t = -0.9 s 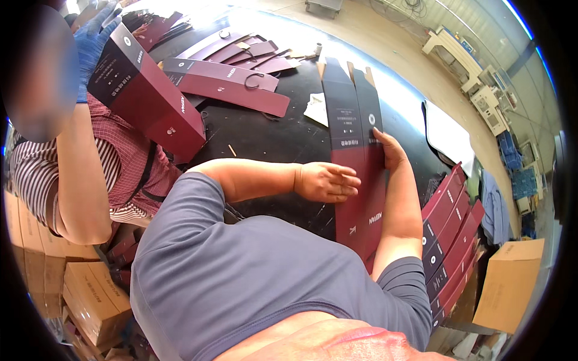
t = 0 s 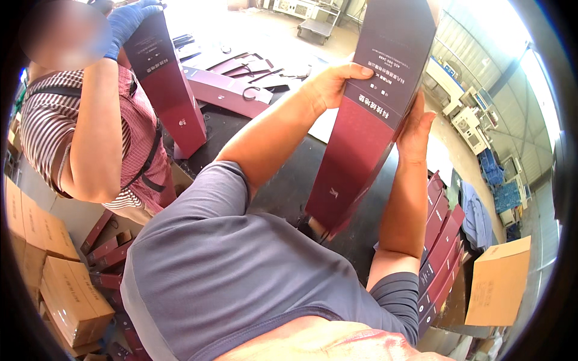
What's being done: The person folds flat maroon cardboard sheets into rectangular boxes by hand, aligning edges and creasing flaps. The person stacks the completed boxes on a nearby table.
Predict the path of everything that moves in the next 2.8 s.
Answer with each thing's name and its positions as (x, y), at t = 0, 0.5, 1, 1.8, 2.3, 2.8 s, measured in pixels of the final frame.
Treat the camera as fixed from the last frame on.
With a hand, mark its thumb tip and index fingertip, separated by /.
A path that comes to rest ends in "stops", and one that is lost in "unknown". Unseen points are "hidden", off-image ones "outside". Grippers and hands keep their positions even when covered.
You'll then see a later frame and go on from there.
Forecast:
maroon and black cardboard box: (368, 122) (385, 115) (372, 124) (355, 157) (355, 175) (353, 176)
left hand: (373, 70)/(387, 61) (421, 83)/(357, 27) (405, 60)/outside (410, 115)/(400, 83) (426, 127)/(418, 106) (432, 146)/(431, 96)
right hand: (434, 107)/(407, 77) (371, 109)/(434, 80) (373, 163)/(386, 111) (464, 102)/(441, 87) (449, 99)/(450, 74) (465, 102)/(447, 64)

